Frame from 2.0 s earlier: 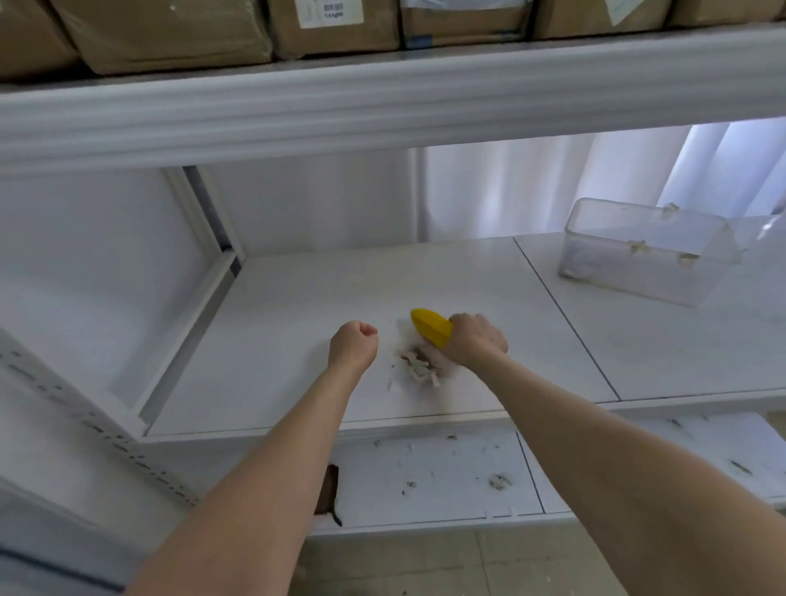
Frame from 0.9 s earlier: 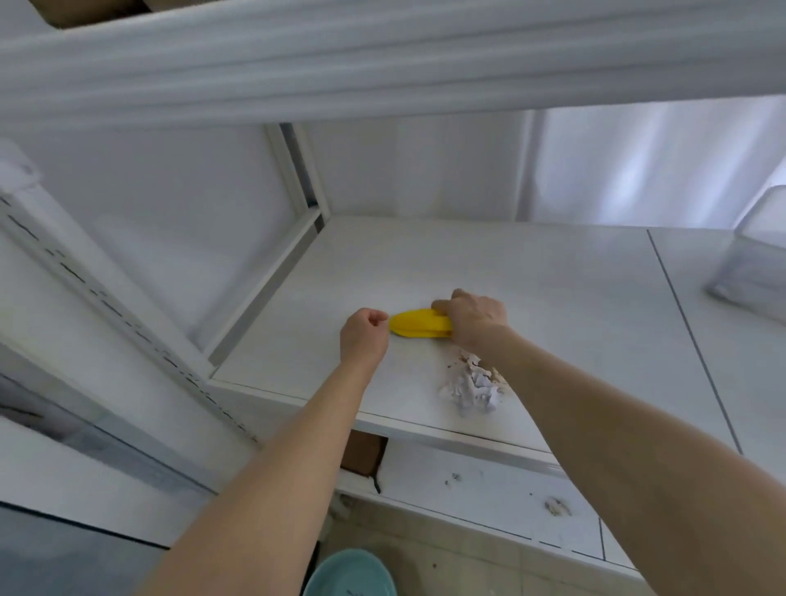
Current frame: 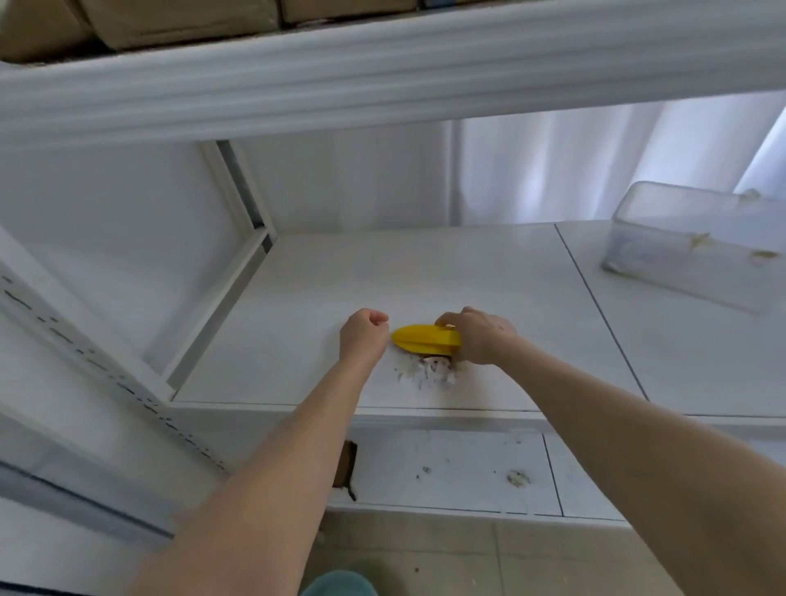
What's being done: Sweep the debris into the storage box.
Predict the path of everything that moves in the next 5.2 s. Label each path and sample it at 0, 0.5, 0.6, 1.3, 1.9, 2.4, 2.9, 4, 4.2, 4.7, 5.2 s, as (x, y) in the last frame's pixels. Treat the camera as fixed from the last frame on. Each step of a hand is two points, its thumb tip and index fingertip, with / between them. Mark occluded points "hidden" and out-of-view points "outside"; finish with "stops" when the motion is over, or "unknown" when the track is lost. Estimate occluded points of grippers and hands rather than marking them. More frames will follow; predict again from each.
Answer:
yellow scrub brush: (432, 340) (444, 346) (467, 322) (524, 298) (455, 285) (410, 322) (517, 317) (483, 338) stops
clear plastic storage box: (703, 246) (703, 246) (703, 246) (703, 246) (703, 246) (703, 246) (703, 246) (703, 246) (703, 246) (703, 246) (777, 214)
left hand: (377, 326)/(385, 319) (393, 328)/(400, 323) (391, 326)/(399, 321) (393, 322)/(401, 317) (375, 318)/(382, 313) (365, 328)/(369, 325) (386, 326)/(396, 323) (432, 312)/(443, 310) (475, 288)/(484, 285) (649, 253)/(647, 251) (663, 235)/(653, 223)
right hand: (453, 345)/(435, 320) (463, 353)/(450, 331) (484, 340)/(478, 314) (535, 315)/(543, 301) (470, 301)/(465, 283) (434, 320)/(410, 301) (536, 335)/(532, 311) (473, 336)/(505, 319) (520, 301)/(545, 287) (720, 253)/(726, 245) (732, 229)/(714, 268)

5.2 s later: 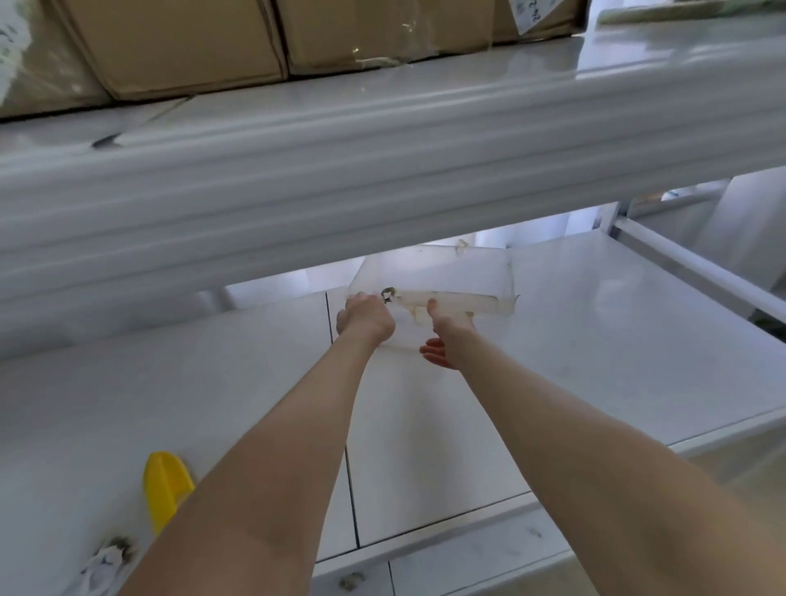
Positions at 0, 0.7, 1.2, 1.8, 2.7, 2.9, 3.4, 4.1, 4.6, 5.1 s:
yellow scrub brush: (168, 492) (168, 492) (168, 492) (168, 492) (168, 492) (168, 492) (161, 505) (110, 492) (94, 534) outside
clear plastic storage box: (432, 295) (428, 325) (350, 454) outside outside outside outside outside outside outside
pile of paper scraps and dirt: (104, 566) (104, 566) (104, 566) (104, 566) (104, 566) (104, 566) (104, 566) (104, 566) (96, 581) outside
left hand: (376, 313)/(376, 296) (350, 301)/(332, 290) (249, 473)/(239, 453) outside outside outside outside outside outside outside
right hand: (429, 300)/(430, 336) (433, 352)/(444, 356) (439, 475)/(430, 472) outside outside (173, 573)/(176, 521) (171, 482)/(176, 456) (139, 510)/(139, 484) (132, 523)/(99, 503) outside/(65, 595)

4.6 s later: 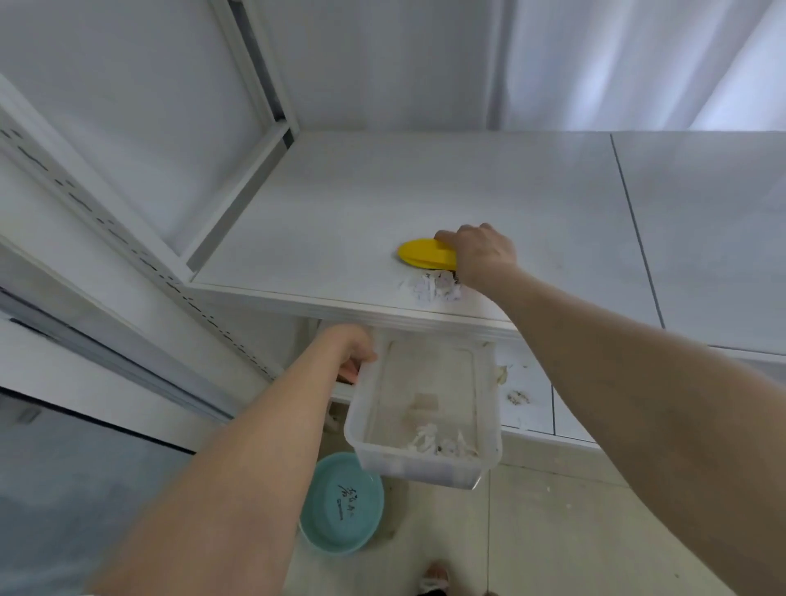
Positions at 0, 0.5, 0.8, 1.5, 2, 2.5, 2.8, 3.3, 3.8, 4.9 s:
yellow scrub brush: (434, 256) (439, 298) (463, 261) (457, 252) (413, 252) (427, 312) (455, 285) (452, 304) (450, 310) (448, 269)
clear plastic storage box: (425, 406) (439, 411) (440, 415) (435, 416) (426, 416) (436, 421) (441, 426) (449, 434) (448, 436) (433, 427)
pile of paper scraps and dirt: (434, 286) (441, 331) (450, 385) (452, 384) (443, 380) (451, 390) (451, 395) (460, 405) (461, 410) (451, 395)
left hand: (373, 355)/(365, 361) (382, 361)/(372, 361) (383, 364)/(369, 366) (376, 365)/(368, 372) (370, 364)/(362, 368) (373, 374)/(362, 380) (375, 382)/(365, 384) (384, 389)/(369, 393) (382, 387)/(376, 400) (377, 373)/(369, 378)
right hand: (465, 257)/(438, 236) (457, 307)/(431, 281) (488, 270)/(468, 244) (474, 271)/(466, 240) (437, 253)/(419, 237) (452, 314)/(417, 291) (483, 293)/(465, 274) (476, 317)/(459, 293) (476, 325)/(459, 293) (469, 277)/(457, 257)

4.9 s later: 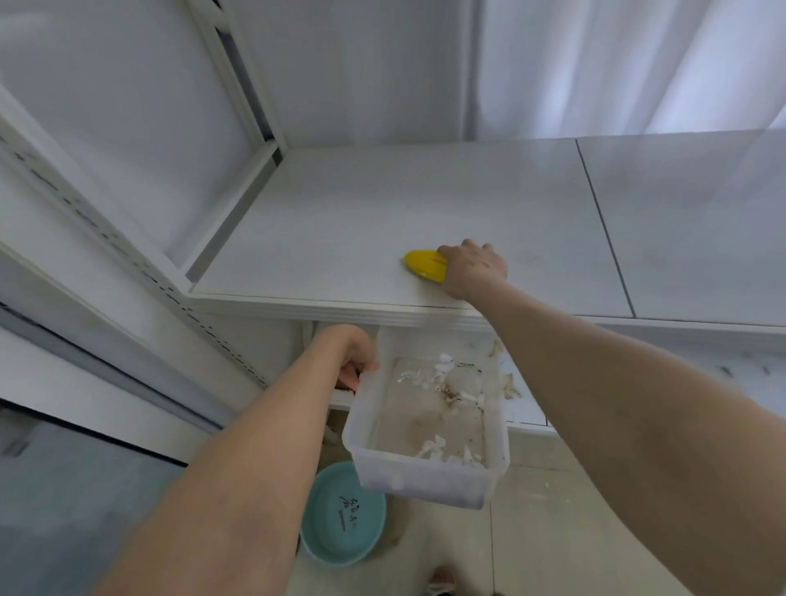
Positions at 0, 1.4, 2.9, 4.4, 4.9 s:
yellow scrub brush: (434, 267) (416, 297) (449, 301) (453, 347) (585, 414)
clear plastic storage box: (429, 415) (435, 436) (436, 447) (443, 442) (573, 483)
pile of paper scraps and dirt: (443, 385) (446, 412) (441, 425) (457, 416) (569, 458)
left hand: (372, 366)/(365, 373) (369, 393)/(368, 407) (366, 414)/(361, 424) (370, 395)/(360, 392) (488, 426)/(476, 429)
right hand: (453, 272)/(441, 254) (437, 303)/(430, 282) (474, 326)/(468, 303) (470, 364)/(453, 317) (602, 416)/(600, 391)

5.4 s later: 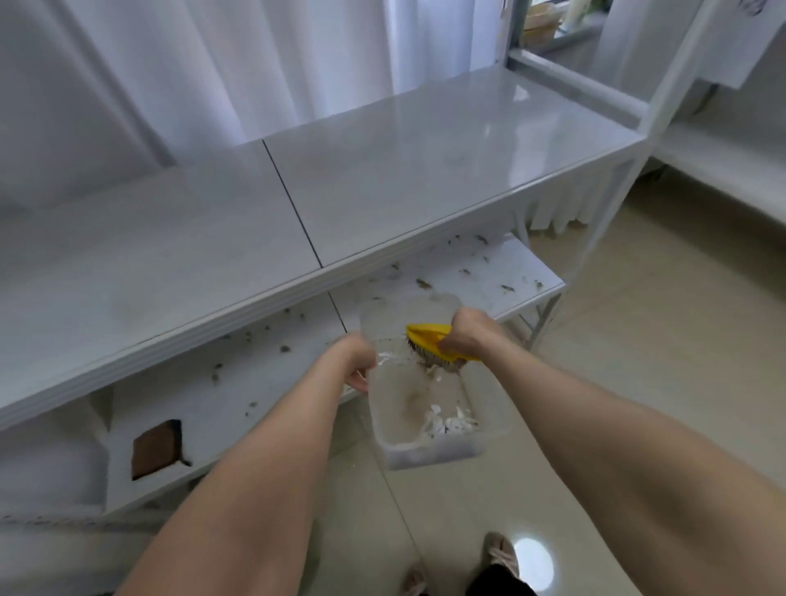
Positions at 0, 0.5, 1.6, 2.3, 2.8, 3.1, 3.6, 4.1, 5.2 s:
yellow scrub brush: (436, 343) (518, 310) (540, 259) (520, 273) stops
clear plastic storage box: (430, 383) (520, 335) (482, 284) (478, 283) (525, 308) (553, 350) (521, 384) (511, 393) (535, 372)
pile of paper scraps and dirt: (440, 412) (542, 360) (498, 293) (495, 290) (531, 313) (556, 353) (525, 386) (515, 396) (541, 373)
left hand: (366, 364)/(369, 368) (469, 331)/(476, 332) (461, 296)/(456, 300) (452, 292)/(449, 297) (493, 303)/(485, 306) (523, 340)/(522, 345) (503, 390)/(502, 389) (496, 397)/(488, 396) (512, 280)/(507, 286)
right hand: (446, 345)/(457, 341) (545, 298)/(544, 299) (538, 259)/(545, 273) (534, 276)/(530, 280) (556, 294)/(556, 297) (586, 334)/(586, 336) (544, 370)/(543, 369) (526, 382)/(527, 383) (530, 276)/(534, 275)

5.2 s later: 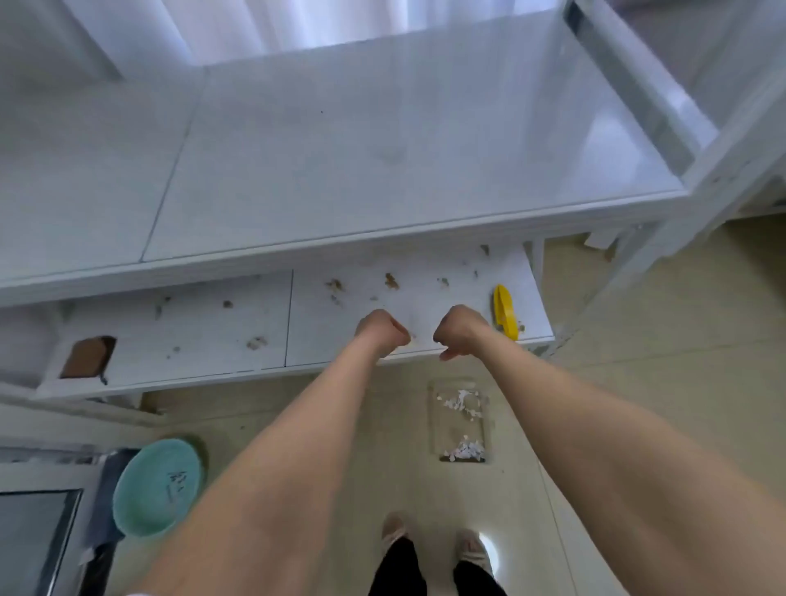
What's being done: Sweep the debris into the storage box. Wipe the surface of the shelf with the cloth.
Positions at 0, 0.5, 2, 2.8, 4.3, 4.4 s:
brown cloth with dark trim: (88, 358) (88, 358) (88, 358) (98, 367) (130, 197) (153, 181)
left hand: (409, 336)/(405, 339) (271, 293)/(286, 290) outside/(16, 384) (74, 372)/(86, 370) (61, 172)/(68, 163) (91, 168)/(109, 158)
right hand: (442, 336)/(442, 338) (326, 292)/(323, 296) (37, 376)/(46, 370) (75, 363)/(80, 363) (103, 153)/(123, 160) (128, 131)/(147, 137)

